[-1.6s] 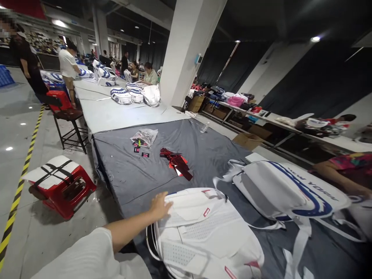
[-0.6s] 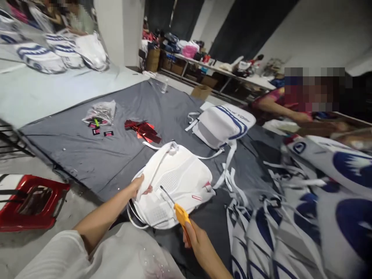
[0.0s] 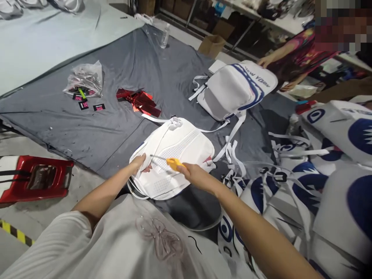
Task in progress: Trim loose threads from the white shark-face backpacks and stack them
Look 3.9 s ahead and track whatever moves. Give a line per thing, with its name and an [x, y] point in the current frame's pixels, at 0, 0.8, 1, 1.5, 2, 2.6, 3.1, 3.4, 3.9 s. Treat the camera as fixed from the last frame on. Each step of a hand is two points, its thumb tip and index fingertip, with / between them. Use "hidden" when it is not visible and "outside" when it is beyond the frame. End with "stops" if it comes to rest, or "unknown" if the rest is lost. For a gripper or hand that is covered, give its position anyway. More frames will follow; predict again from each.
white shark-face backpack: [172, 159] [172, 158] [178, 157] [181, 160] [185, 161] [188, 157] [189, 157] [192, 158] [191, 160]
yellow air blow gun with metal nozzle: [176, 164] [237, 200] [240, 195] [203, 222] [198, 211] [193, 201] [203, 229] [185, 240] [186, 230]
left hand: [145, 154]/[149, 161] [171, 177]/[171, 172] [182, 177]/[180, 175] [150, 159]/[152, 161] [159, 161]/[168, 167] [161, 155]/[170, 160] [164, 154]/[174, 158] [169, 156]/[177, 161] [173, 198]/[185, 186]
right hand: [181, 160]/[182, 166] [236, 206]/[233, 213] [234, 200]/[232, 205] [209, 229]/[207, 234] unknown

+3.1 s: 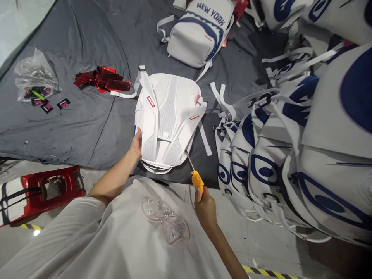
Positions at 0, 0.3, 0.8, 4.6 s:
white shark-face backpack: [166, 120] [168, 119] [169, 121] [257, 81]
yellow air blow gun with metal nozzle: [197, 181] [183, 196] [183, 187] hidden
left hand: [139, 126]/[153, 127] [144, 126]/[156, 128] [163, 164]/[170, 149] [223, 116]/[220, 109]
right hand: [197, 188]/[195, 191] [184, 203]/[185, 205] [182, 194]/[184, 197] unknown

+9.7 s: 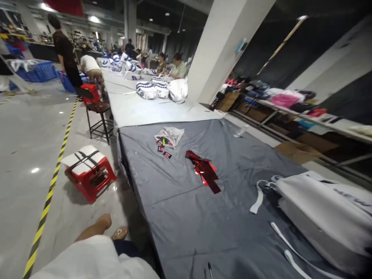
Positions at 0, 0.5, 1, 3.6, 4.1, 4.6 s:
yellow air blow gun with metal nozzle: hidden [154, 242] outside outside hidden outside

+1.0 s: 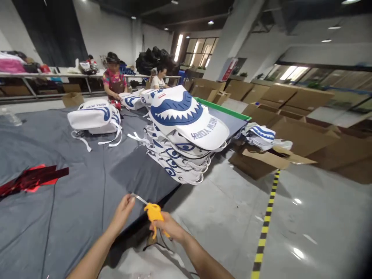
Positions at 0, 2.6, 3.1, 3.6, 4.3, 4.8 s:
white shark-face backpack: [185, 116] [130, 165] [131, 152] [109, 189] [108, 188] [106, 189]
yellow air blow gun with metal nozzle: [153, 213] [161, 194] [160, 169] [136, 191] [120, 156] [112, 163]
left hand: [134, 197]/[134, 194] [135, 194]/[140, 178] [112, 157]/[114, 158] [107, 229]/[105, 230] [76, 215]/[82, 214] [71, 215]/[80, 217]
right hand: [153, 224]/[151, 221] [156, 193]/[159, 196] [157, 172]/[157, 176] [134, 195]/[135, 195] [120, 161]/[124, 163] [112, 164]/[118, 162]

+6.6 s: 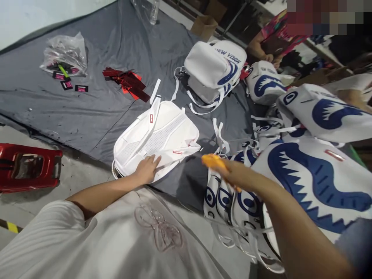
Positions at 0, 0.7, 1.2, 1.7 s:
white shark-face backpack: [156, 141] [163, 143] [171, 146] [174, 146]
yellow air blow gun with metal nozzle: [214, 162] [200, 191] [181, 199] hidden
left hand: [156, 167]/[159, 156] [151, 157]/[147, 148] [144, 147]/[147, 154] [145, 144]/[153, 152]
right hand: [208, 164]/[211, 168] [199, 194]/[199, 190] [178, 203]/[179, 204] unknown

